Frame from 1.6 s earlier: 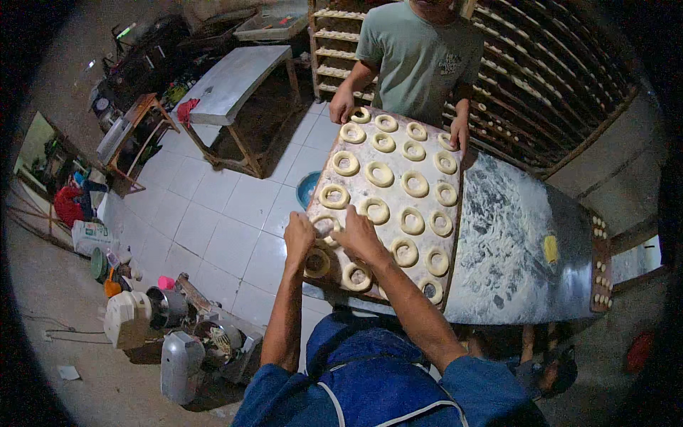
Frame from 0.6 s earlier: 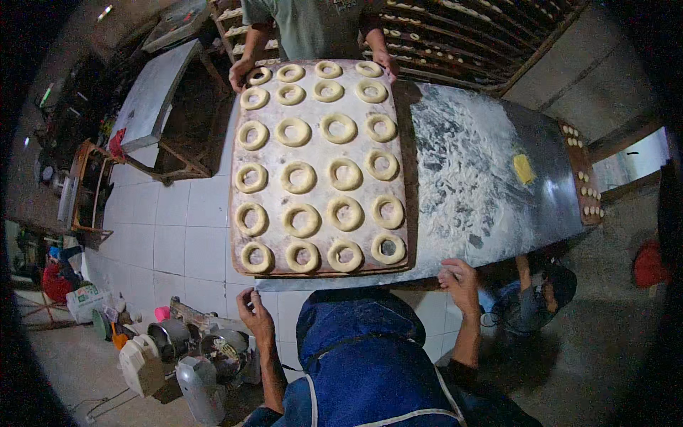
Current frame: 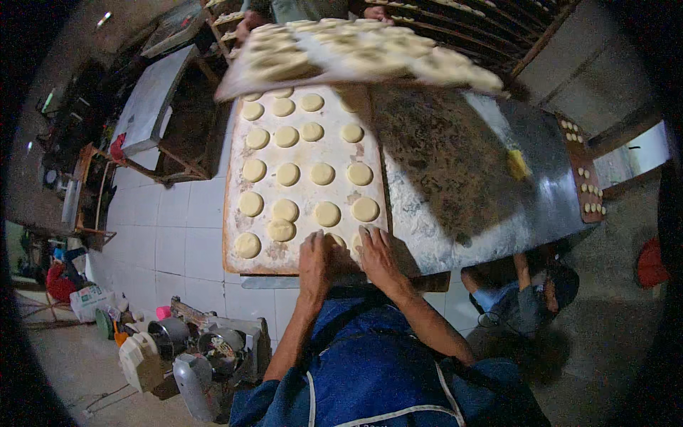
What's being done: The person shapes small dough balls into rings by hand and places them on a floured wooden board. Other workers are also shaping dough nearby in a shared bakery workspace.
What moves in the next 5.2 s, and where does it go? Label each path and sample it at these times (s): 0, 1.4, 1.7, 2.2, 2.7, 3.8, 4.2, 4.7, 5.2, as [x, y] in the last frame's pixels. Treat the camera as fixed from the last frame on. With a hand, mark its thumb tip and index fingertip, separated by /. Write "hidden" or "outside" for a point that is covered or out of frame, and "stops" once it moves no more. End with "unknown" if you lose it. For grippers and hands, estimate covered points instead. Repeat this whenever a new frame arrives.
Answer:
round dough piece: [359, 243] [435, 217] [428, 232] [385, 236] [353, 256] [371, 252] stops
round dough piece: [333, 243] [422, 193] stops
round dough piece: [365, 209] [365, 209] [365, 209] [365, 209] [365, 209] [365, 209] [365, 209] [355, 225] [435, 221]
round dough piece: [327, 213] [327, 213] [327, 213] [327, 213] [327, 213] [327, 213] [327, 213] [328, 214] [422, 218]
left hand: [329, 248]/[322, 235] [427, 218]/[421, 209] [419, 240]/[414, 215] [362, 219]/[371, 228] [337, 231]/[346, 246] [351, 238]/[346, 235] [364, 245]/[359, 238] [328, 214]/[319, 211] [427, 227]/[422, 212]
right hand: [361, 246]/[363, 230] [432, 226]/[443, 202] [440, 220]/[419, 210] [397, 221]/[386, 233] [359, 248]/[356, 245] [382, 263]/[402, 242] [376, 216]/[374, 198] [350, 225]/[352, 211] [438, 224]/[445, 217]

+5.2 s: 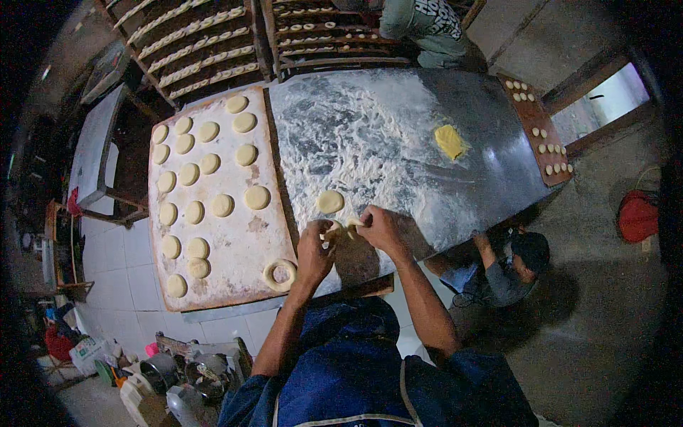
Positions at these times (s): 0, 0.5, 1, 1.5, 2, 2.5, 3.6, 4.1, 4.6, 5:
round dough piece: [353, 226] [339, 241] [312, 267] [274, 273] [245, 290] [255, 287] [270, 231] stops
round dough piece: [332, 230] [329, 233] [329, 233] [329, 233] [329, 233] [329, 233] hidden [334, 236] [282, 255] [254, 276]
left hand: [337, 239]/[328, 224] [342, 246]/[343, 241] [312, 277]/[306, 254] [244, 262]/[258, 263] [222, 269]/[239, 281] [245, 270]/[253, 285] [248, 223]/[248, 229] [266, 225]/[258, 220] [284, 259]/[286, 250] [256, 271]/[251, 254]
right hand: [360, 228]/[366, 219] [345, 247]/[356, 226] [321, 259]/[311, 243] [283, 251]/[287, 271] [246, 279]/[256, 290] [244, 294]/[258, 297] [284, 240]/[290, 214] [338, 239]/[340, 223] [293, 260]/[299, 243] [265, 283]/[266, 248]

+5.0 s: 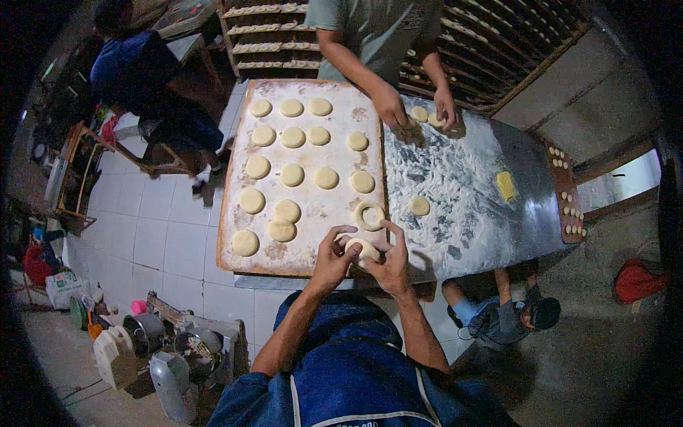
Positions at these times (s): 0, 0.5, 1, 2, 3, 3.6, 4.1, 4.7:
round dough piece: [362, 250] [357, 254] [382, 251] [391, 252] [333, 264] stops
round dough piece: [286, 210] [286, 210] [286, 210] [286, 210] [286, 210] [309, 221] [428, 235] [421, 236]
round dough piece: [282, 230] [282, 230] [282, 230] [282, 230] [282, 230] [285, 241] [413, 236] hidden
left hand: [361, 246]/[356, 230] [337, 242]/[337, 238] [372, 227]/[376, 243] [376, 234]/[380, 246] [325, 260]/[317, 250] [290, 244]/[281, 240] [414, 249]/[418, 237] [420, 238]/[418, 231]
right hand: [366, 259]/[376, 228] [377, 240]/[362, 254] [388, 238]/[381, 254] [402, 242]/[402, 257] [335, 246]/[335, 227] [310, 225]/[312, 215] [428, 239]/[437, 235] [421, 247]/[431, 228]

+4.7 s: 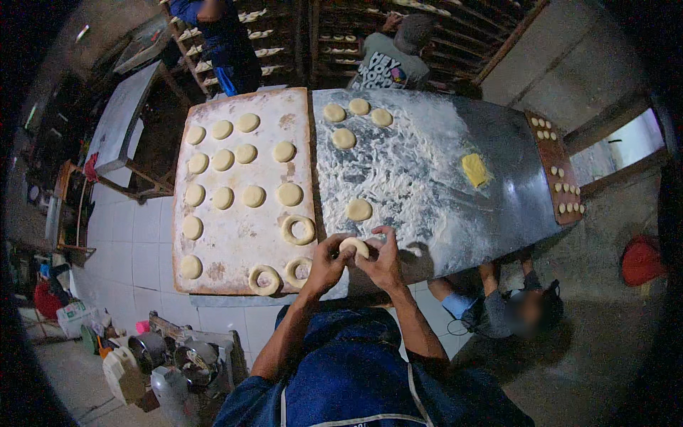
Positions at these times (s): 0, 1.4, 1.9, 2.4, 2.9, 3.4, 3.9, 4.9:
round dough piece: [354, 247] [281, 273] [256, 280] [252, 283] [262, 276] [259, 237] stops
round dough piece: hidden [335, 254] [335, 254] [335, 254] [335, 254] [340, 248] [344, 241] [321, 262]
left hand: [354, 248]/[354, 240] [268, 256]/[274, 266] [238, 257]/[254, 271] [233, 256]/[249, 273] [245, 250]/[257, 267] [250, 230]/[246, 228] [322, 243]/[319, 235] [300, 262]/[303, 249]
right hand: [359, 257]/[369, 235] [286, 269]/[290, 266] [250, 276]/[264, 281] [248, 270]/[256, 284] [258, 264]/[262, 277] [325, 255]/[337, 226] [349, 243]/[360, 236] [339, 248]/[323, 257]

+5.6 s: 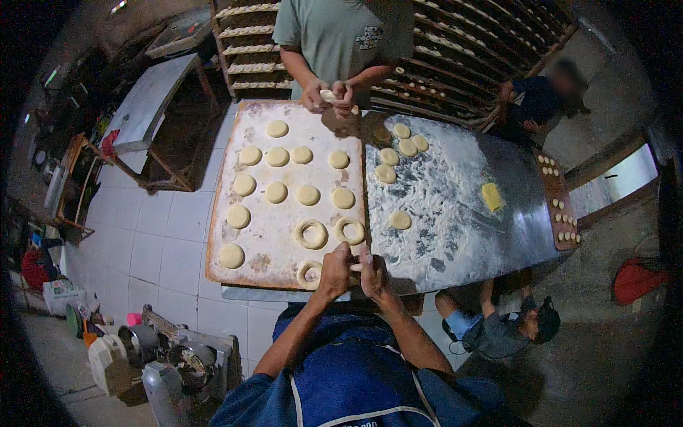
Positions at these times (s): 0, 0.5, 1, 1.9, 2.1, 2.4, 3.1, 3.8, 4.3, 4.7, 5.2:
round dough piece: [355, 267] [315, 268] [275, 272] [269, 278] [268, 279] [277, 268] stops
round dough piece: [238, 216] [238, 216] [238, 216] [238, 216] [238, 216] [238, 216] [229, 228] [408, 243] [407, 255] [405, 256] [390, 258]
round dough piece: [231, 255] [231, 255] [231, 255] [231, 255] [231, 255] [231, 255] [233, 259] [392, 247] stops
left hand: [344, 244]/[345, 257] [300, 247]/[310, 259] [257, 249]/[268, 261] [253, 256]/[265, 268] [246, 258]/[259, 269] [258, 263]/[255, 260] [237, 260]/[228, 260] [389, 263]/[395, 257] [401, 259]/[401, 257] [403, 258]/[395, 245] [379, 258]/[379, 242]
right hand: [359, 250]/[356, 261] [322, 256]/[319, 267] [272, 269]/[283, 277] [272, 274]/[282, 282] [275, 282]/[276, 280] [292, 287]/[303, 255] [238, 224]/[238, 220] [412, 238]/[418, 233] [406, 263]/[415, 253] [408, 265]/[421, 243] [402, 253]/[389, 254]

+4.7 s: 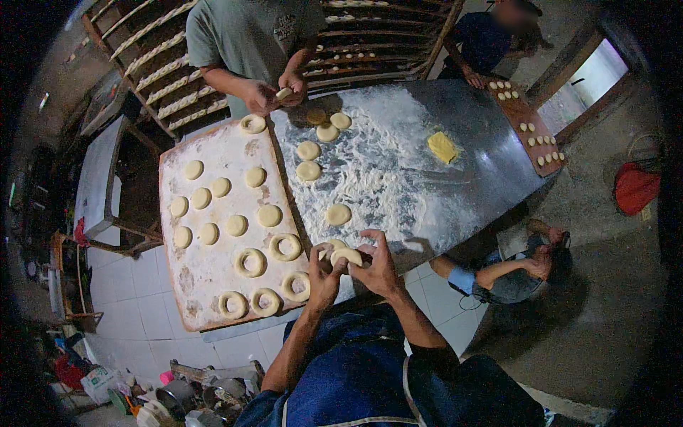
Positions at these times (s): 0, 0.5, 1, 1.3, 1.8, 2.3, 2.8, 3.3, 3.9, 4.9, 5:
round dough piece: [346, 256] [331, 263] [304, 275] [288, 282] [261, 293] [214, 276] [221, 271] stops
round dough piece: [334, 247] [334, 247] [334, 247] [334, 247] [334, 247] [334, 247] [334, 247] [338, 241] [340, 250] [292, 271] [282, 277]
left hand: [345, 259]/[334, 246] [318, 268]/[315, 250] [309, 253]/[316, 261] [287, 257]/[297, 265] [256, 276]/[262, 285] [197, 268]/[206, 275] [219, 263]/[213, 260] [325, 251]/[324, 244] [335, 254]/[320, 240] [277, 262]/[286, 269] [254, 273]/[267, 274]
right hand: [353, 265]/[360, 237] [344, 252]/[335, 256] [316, 263]/[311, 247] [296, 272]/[306, 271] [255, 291]/[270, 292] [217, 283]/[223, 265] [353, 248]/[353, 231] [344, 246]/[353, 233] [342, 264]/[340, 234] [288, 263]/[298, 268] [282, 270]/[284, 263]

